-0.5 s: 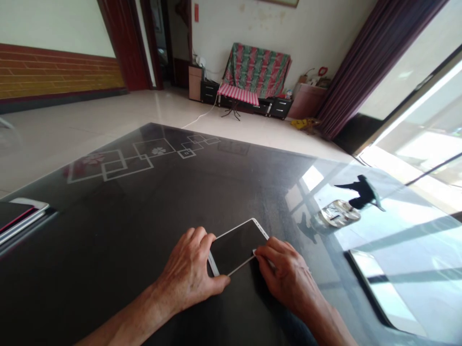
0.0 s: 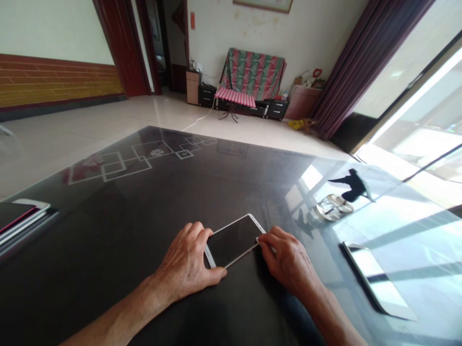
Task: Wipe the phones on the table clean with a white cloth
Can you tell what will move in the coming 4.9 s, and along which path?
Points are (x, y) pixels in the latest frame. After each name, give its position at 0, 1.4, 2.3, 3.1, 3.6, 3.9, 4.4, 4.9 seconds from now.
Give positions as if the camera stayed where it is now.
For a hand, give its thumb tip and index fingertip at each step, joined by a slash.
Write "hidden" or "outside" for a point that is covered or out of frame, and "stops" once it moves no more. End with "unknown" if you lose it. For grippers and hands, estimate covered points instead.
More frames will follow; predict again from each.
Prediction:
white cloth: (261, 241) (278, 263) (275, 235) (251, 246) (248, 252) (250, 250) (229, 244) (215, 250)
left hand: (219, 266)/(213, 238) (212, 272)/(215, 240) (206, 248)/(213, 244) (205, 250)/(213, 244) (206, 249)/(212, 243) (206, 249)/(213, 243) (206, 250)/(210, 244) (205, 247)/(206, 245)
right hand: (260, 240)/(257, 247) (235, 252)/(235, 264) (233, 218)/(236, 229) (246, 229)/(239, 229) (244, 239)/(236, 236) (251, 239)/(237, 236) (239, 246)/(220, 240) (234, 259)/(213, 262)

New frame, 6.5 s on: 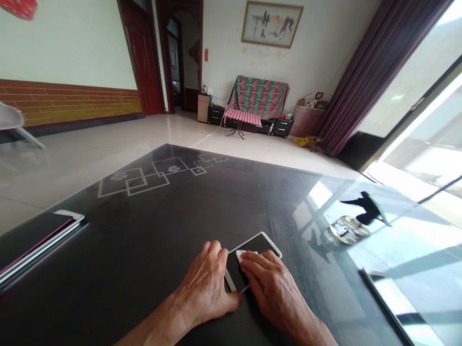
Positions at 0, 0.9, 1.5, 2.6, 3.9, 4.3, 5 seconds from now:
white smartphone with black screen: (250, 261) (247, 265) (244, 260) (247, 259) (248, 255) (247, 251) (247, 251)
white cloth: (243, 257) (254, 239) (262, 239) (253, 254) (246, 240) (264, 235) (256, 235)
left hand: (234, 293)/(229, 268) (232, 290)/(230, 265) (224, 280)/(227, 251) (227, 286)/(229, 251) (222, 274)/(231, 249) (222, 269)/(231, 241) (224, 275)/(230, 238)
right hand: (251, 270)/(240, 272) (256, 248)/(247, 249) (264, 244)/(255, 243) (256, 277)/(241, 263) (251, 259)/(237, 250) (272, 248)/(260, 239) (262, 254)/(249, 242)

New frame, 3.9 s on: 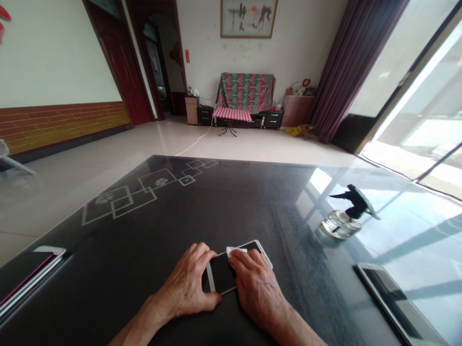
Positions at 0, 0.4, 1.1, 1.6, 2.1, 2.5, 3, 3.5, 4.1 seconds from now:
white smartphone with black screen: (238, 268) (237, 263) (237, 263) (237, 264) (239, 253) (245, 246) (243, 243) (240, 237) (241, 238)
white cloth: (234, 252) (253, 243) (245, 245) (257, 245) (253, 235) (245, 232) (262, 229) (265, 229) (274, 253)
left hand: (212, 292)/(220, 264) (212, 287)/(220, 255) (215, 292)/(218, 251) (211, 287)/(218, 253) (217, 272)/(223, 242) (221, 260)/(227, 236) (222, 257)/(226, 235) (217, 250)/(223, 229) (217, 250)/(222, 228)
right hand: (240, 273)/(226, 264) (261, 257)/(249, 248) (252, 265)/(238, 253) (266, 261)/(253, 252) (262, 248)/(250, 241) (249, 246)/(237, 239) (269, 240)/(258, 233) (267, 228)/(259, 222) (266, 229)/(259, 228)

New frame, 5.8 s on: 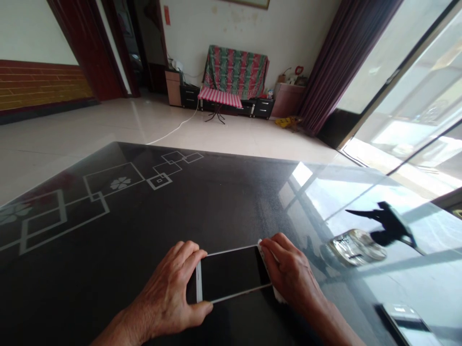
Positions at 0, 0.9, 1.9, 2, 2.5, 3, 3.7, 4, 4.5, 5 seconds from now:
white cloth: (277, 292) (246, 304) (238, 307) (233, 307) (244, 305) (226, 308) (272, 296) (266, 297) (239, 301) (227, 298)
left hand: (199, 296)/(208, 259) (203, 297)/(209, 262) (203, 299)/(209, 260) (203, 299)/(208, 262) (205, 307)/(201, 265) (205, 309)/(200, 265) (205, 296)/(204, 258) (205, 295)/(204, 255) (206, 297)/(205, 258) (208, 299)/(203, 255)
right hand: (263, 247)/(260, 255) (240, 253)/(237, 266) (228, 254)/(226, 268) (224, 256)/(222, 269) (234, 252)/(232, 267) (216, 257)/(214, 271) (253, 247)/(251, 257) (249, 248)/(250, 262) (226, 252)/(225, 264) (212, 253)/(210, 261)

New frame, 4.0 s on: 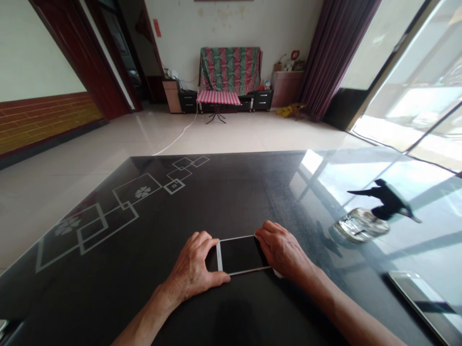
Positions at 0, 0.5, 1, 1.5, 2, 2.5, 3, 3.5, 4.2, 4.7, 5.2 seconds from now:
white cloth: (278, 273) (255, 278) (245, 277) (254, 273) (283, 267) (280, 272) (298, 300) (292, 281) (291, 286) (293, 288) (295, 295)
right hand: (260, 235)/(261, 246) (239, 240)/(240, 249) (227, 241)/(227, 249) (239, 238)/(240, 245) (269, 232)/(269, 242) (270, 234)/(269, 241) (280, 252)/(277, 259) (278, 239)/(275, 248) (280, 243)/(276, 251) (282, 245)/(277, 253) (284, 252)/(279, 260)

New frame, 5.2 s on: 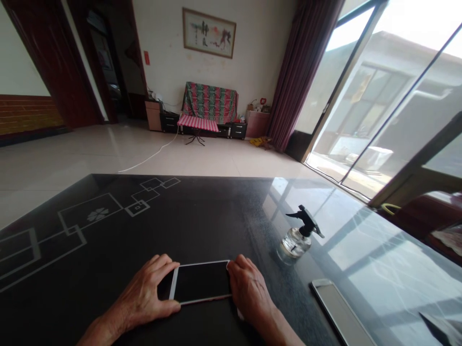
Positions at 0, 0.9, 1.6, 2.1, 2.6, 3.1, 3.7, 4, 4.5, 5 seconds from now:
white cloth: (240, 314) (239, 306) (245, 322) (246, 308) (254, 322) (255, 328) (254, 313) (251, 317) (247, 331) (253, 323)
left hand: (171, 300)/(181, 269) (176, 304)/(181, 270) (175, 304)/(181, 270) (175, 304)/(181, 270) (175, 303)/(181, 270) (176, 304)/(180, 269) (186, 319)/(186, 270) (187, 311)/(188, 270) (187, 312)/(188, 274) (190, 323)/(183, 281)
right hand: (235, 271)/(230, 281) (229, 265)/(228, 277) (232, 277)/(232, 286) (233, 268)/(231, 277) (239, 281)/(234, 289) (239, 282)/(235, 287) (240, 275)/(236, 277) (236, 277)/(237, 286) (237, 278)/(236, 289) (242, 276)/(237, 274)

